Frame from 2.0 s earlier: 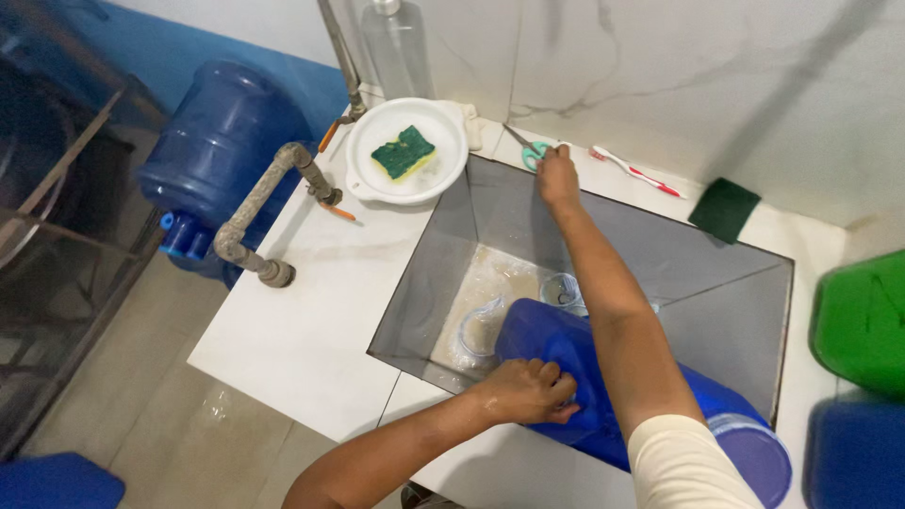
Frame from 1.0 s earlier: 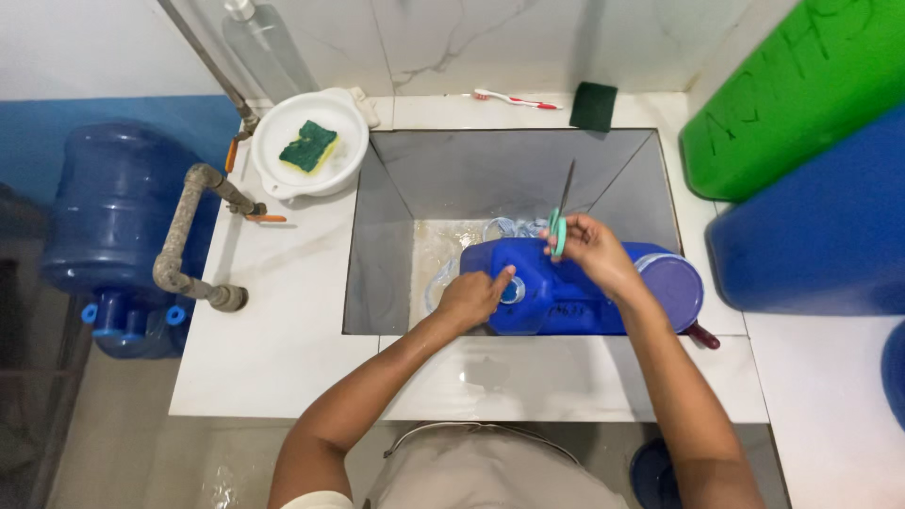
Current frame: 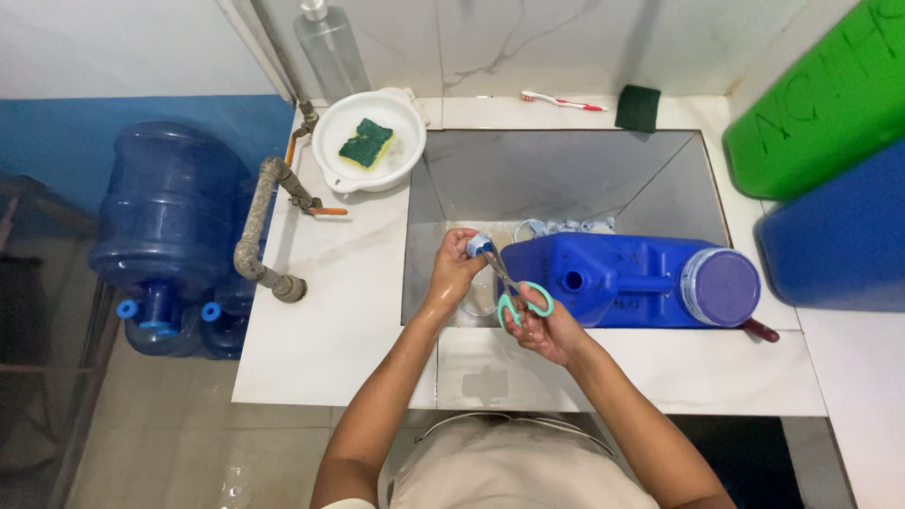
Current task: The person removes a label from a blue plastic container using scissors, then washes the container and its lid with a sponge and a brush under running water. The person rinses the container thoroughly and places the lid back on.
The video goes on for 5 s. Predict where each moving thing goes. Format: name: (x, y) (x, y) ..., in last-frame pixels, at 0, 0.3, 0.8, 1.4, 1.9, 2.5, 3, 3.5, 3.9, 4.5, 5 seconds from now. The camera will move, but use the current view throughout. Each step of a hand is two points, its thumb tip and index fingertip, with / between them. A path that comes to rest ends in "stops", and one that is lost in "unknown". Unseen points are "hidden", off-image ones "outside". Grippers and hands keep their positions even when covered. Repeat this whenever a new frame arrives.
blue plastic jerrycan: (622, 281) (622, 281) (622, 281) (622, 281) (622, 281) (622, 281) (613, 282) (503, 273) (497, 270) (504, 272) (508, 265)
scissors with mint green handles: (513, 290) (510, 296) (502, 277) (532, 241) (546, 213) (577, 164) (742, 259) (598, 269) (512, 232) (562, 253) (609, 223)
small blue cap: (479, 246) (475, 248) (494, 267) (495, 260) (483, 248) (434, 250) (405, 255) (376, 259) stops
large purple lid: (725, 287) (725, 287) (725, 287) (725, 287) (725, 287) (725, 287) (705, 285) (558, 281) (551, 280) (545, 283) (559, 275)
large white and blue plastic seal band: (689, 283) (689, 283) (689, 283) (689, 283) (689, 283) (689, 283) (671, 279) (564, 244) (519, 268) (517, 269) (589, 266)
left hand: (489, 254)/(479, 234) (482, 258)/(477, 242) (502, 283)/(501, 259) (502, 273)/(493, 243) (491, 259)/(482, 253) (450, 241)/(427, 239) (404, 243)/(376, 231) (534, 253)/(541, 241) (525, 300)/(512, 270) (529, 309)/(515, 283) (555, 263)/(540, 234)
right hand: (526, 281)/(512, 320) (516, 294)/(511, 323) (519, 281)/(521, 269) (518, 246)/(527, 242) (526, 224)/(533, 218) (567, 180)/(575, 174) (723, 258)/(736, 258) (581, 264)/(591, 252) (499, 235)/(502, 245) (551, 247)/(551, 237) (604, 219)/(588, 210)

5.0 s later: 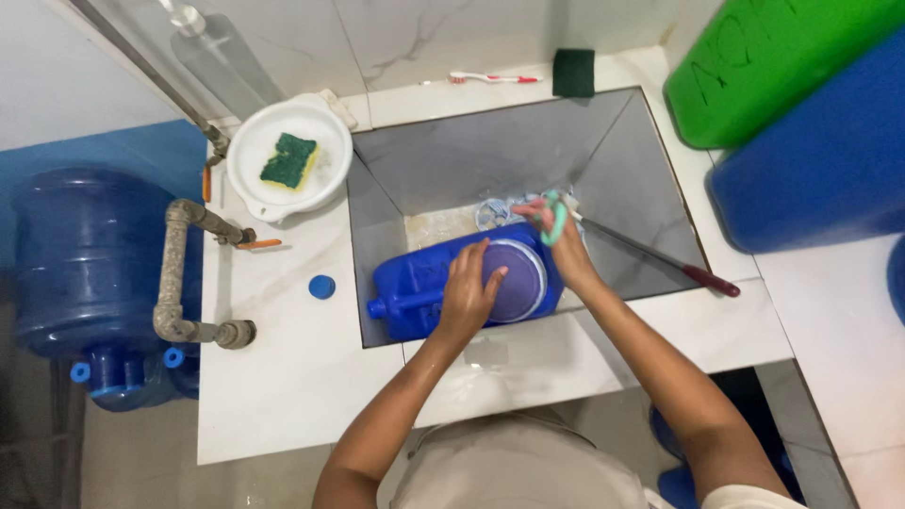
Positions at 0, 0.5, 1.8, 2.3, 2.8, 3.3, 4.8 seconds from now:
blue plastic jerrycan: (452, 283) (455, 283) (468, 310) (468, 310) (468, 310) (468, 310) (481, 281)
scissors with mint green handles: (556, 216) (463, 241) (492, 232) (470, 300) (465, 255) (463, 245) (627, 185)
large purple lid: (511, 281) (506, 282) (443, 267) (439, 277) (439, 281) (440, 274) (320, 263)
large white and blue plastic seal band: (539, 269) (469, 280) (408, 243) (414, 250) (428, 263) (437, 276) (595, 213)
left hand: (505, 269)/(486, 239) (505, 327)/(499, 323) (433, 259)/(425, 242) (431, 262)/(426, 244) (444, 271)/(436, 247) (454, 282)/(447, 256) (417, 317)/(419, 275)
right hand: (549, 214)/(534, 204) (451, 241)/(454, 249) (472, 236)/(476, 229) (484, 293)/(475, 338) (475, 272)/(468, 244) (467, 255)/(469, 238) (618, 189)/(622, 194)

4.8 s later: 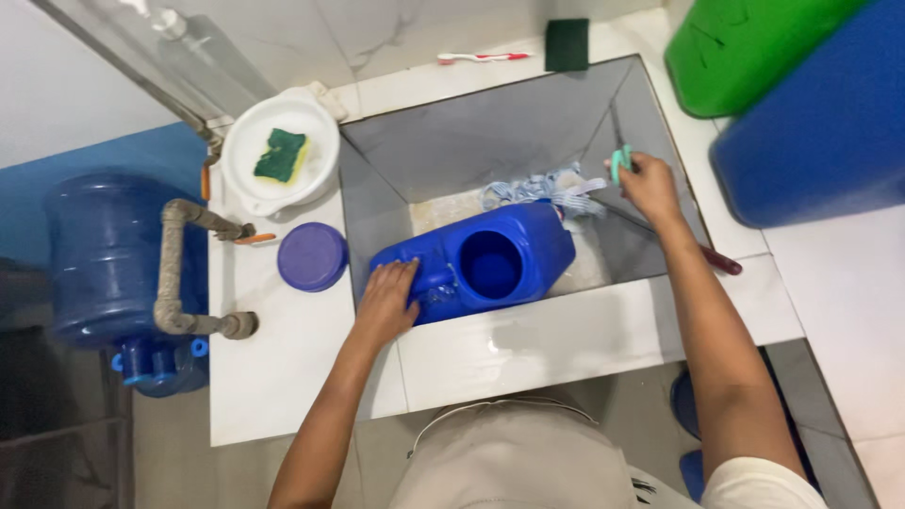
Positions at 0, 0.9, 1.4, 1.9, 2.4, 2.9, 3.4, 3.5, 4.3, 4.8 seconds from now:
blue plastic jerrycan: (474, 266) (330, 264) (347, 272) (352, 264) (349, 279) (366, 269) (406, 263) (408, 258) (446, 245) (451, 226)
scissors with mint green handles: (619, 160) (590, 174) (569, 165) (569, 202) (569, 203) (554, 160) (530, 138) (562, 153) (418, 87) (418, 87)
small white plastic seal wrapper: hidden (492, 186) (510, 202) (510, 182) (506, 195) (507, 175) hidden hidden hidden hidden
left hand: (412, 305)/(410, 263) (171, 292)/(176, 294) (190, 289)/(186, 286) (195, 293)/(194, 294) (181, 299)/(180, 295) (211, 311)/(210, 310) (280, 306)/(262, 310) (292, 300)/(275, 294) (403, 240)/(399, 239) (418, 220)/(407, 222)
right hand: (609, 164)/(615, 169) (611, 190)/(598, 159) (593, 164)/(575, 157) (585, 216)/(597, 200) (586, 220)/(592, 192) (552, 180)/(550, 169) (537, 157)/(537, 156) (565, 170)/(573, 167) (368, 108)/(365, 97) (292, 151)/(287, 139)

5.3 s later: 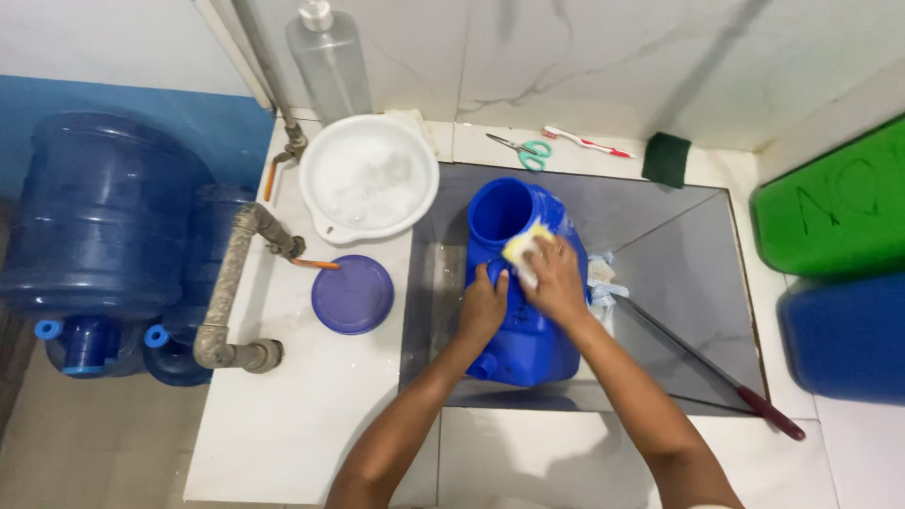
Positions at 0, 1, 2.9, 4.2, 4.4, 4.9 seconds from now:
blue plastic jerrycan: (526, 290) (548, 293) (562, 283) (507, 285) (506, 272) (499, 288)
green and yellow sponge: (526, 250) (597, 230) (576, 291) (548, 307) (515, 325) (507, 265)
left hand: (503, 270)/(488, 266) (535, 272)/(515, 265) (565, 262)/(537, 259) (465, 252)/(462, 266) (446, 254)/(448, 272) (440, 266)/(444, 283)
right hand: (523, 277)/(525, 252) (589, 243)/(597, 222) (555, 324)/(571, 292) (543, 327)/(542, 306) (529, 349)/(523, 332) (515, 281)/(518, 260)

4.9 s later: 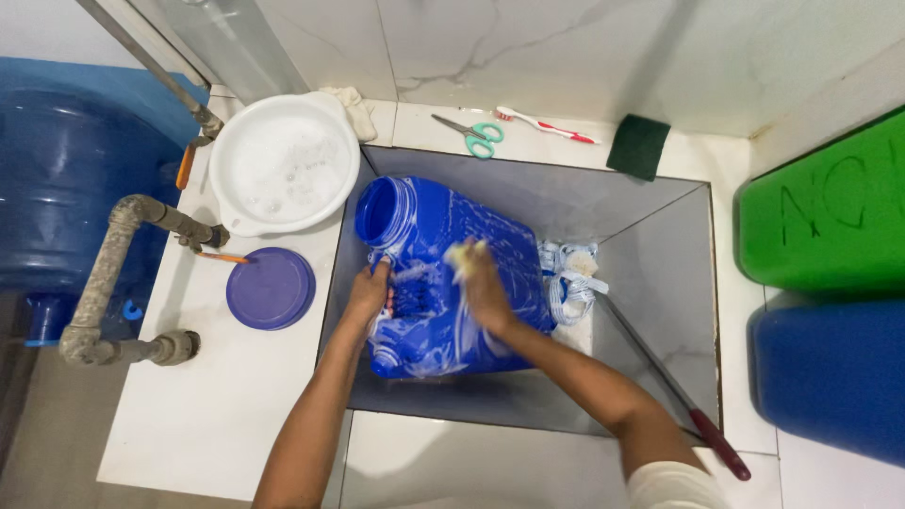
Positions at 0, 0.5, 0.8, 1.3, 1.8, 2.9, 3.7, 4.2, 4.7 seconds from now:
blue plastic jerrycan: (452, 283) (451, 283) (452, 280) (456, 287) (489, 302) (494, 299) (489, 305) (475, 311) (451, 301)
green and yellow sponge: (464, 257) (485, 208) (463, 296) (474, 275) (527, 214) (551, 232) (575, 227) (509, 222) (478, 201)
left hand: (387, 258)/(393, 276) (385, 263)/(390, 278) (383, 263)/(385, 280) (387, 265)/(390, 282) (437, 274)/(431, 273) (468, 257)/(458, 227) (487, 281)/(482, 250) (464, 322)/(465, 292) (405, 261)/(402, 241)
right hand: (472, 276)/(477, 253) (478, 224)/(485, 207) (459, 324)/(467, 297) (459, 308)/(473, 279) (546, 237)/(538, 222) (539, 248)/(556, 226) (559, 223)/(568, 216) (528, 239)/(521, 225) (495, 216)/(492, 212)

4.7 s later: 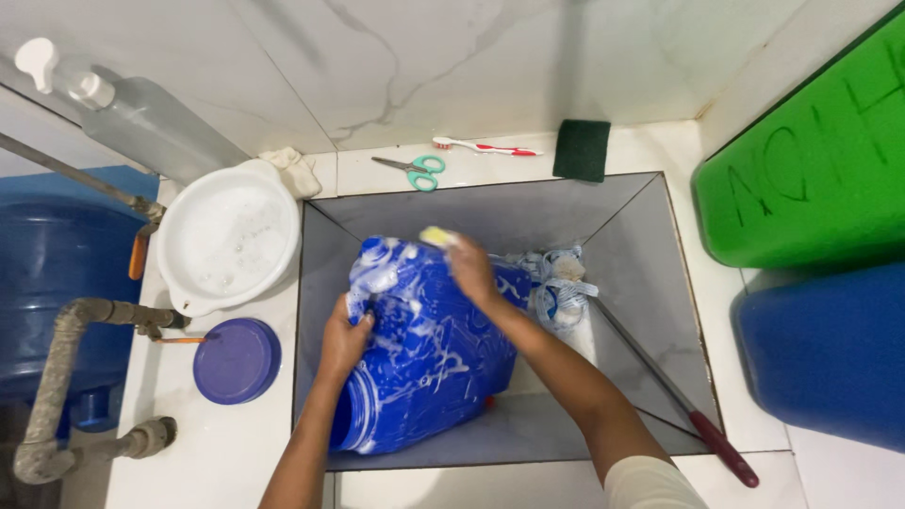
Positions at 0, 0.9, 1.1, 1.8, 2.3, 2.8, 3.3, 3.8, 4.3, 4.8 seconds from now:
blue plastic jerrycan: (424, 346) (432, 325) (438, 324) (467, 324) (476, 332) (479, 328) (465, 353) (452, 347) (435, 335) (451, 304)
green and yellow sponge: (440, 239) (454, 321) (461, 321) (495, 322) (556, 233) (476, 284) (440, 256) (432, 249) (421, 276) (430, 364)
left hand: (370, 315)/(365, 296) (371, 280)/(367, 275) (412, 276)/(399, 258) (436, 261)/(411, 234) (464, 308)/(437, 307) (444, 325)/(429, 309) (390, 369)/(385, 352) (381, 339)/(381, 337) (391, 334)/(385, 322) (431, 285)/(409, 285)
right hand: (458, 251)/(457, 247) (444, 355)/(455, 321) (416, 308)/(416, 291) (497, 358)/(498, 307) (554, 262)/(560, 236) (478, 308)/(487, 284) (463, 279)/(462, 253) (443, 287)/(440, 258) (430, 309)/(433, 276) (422, 392)/(437, 352)

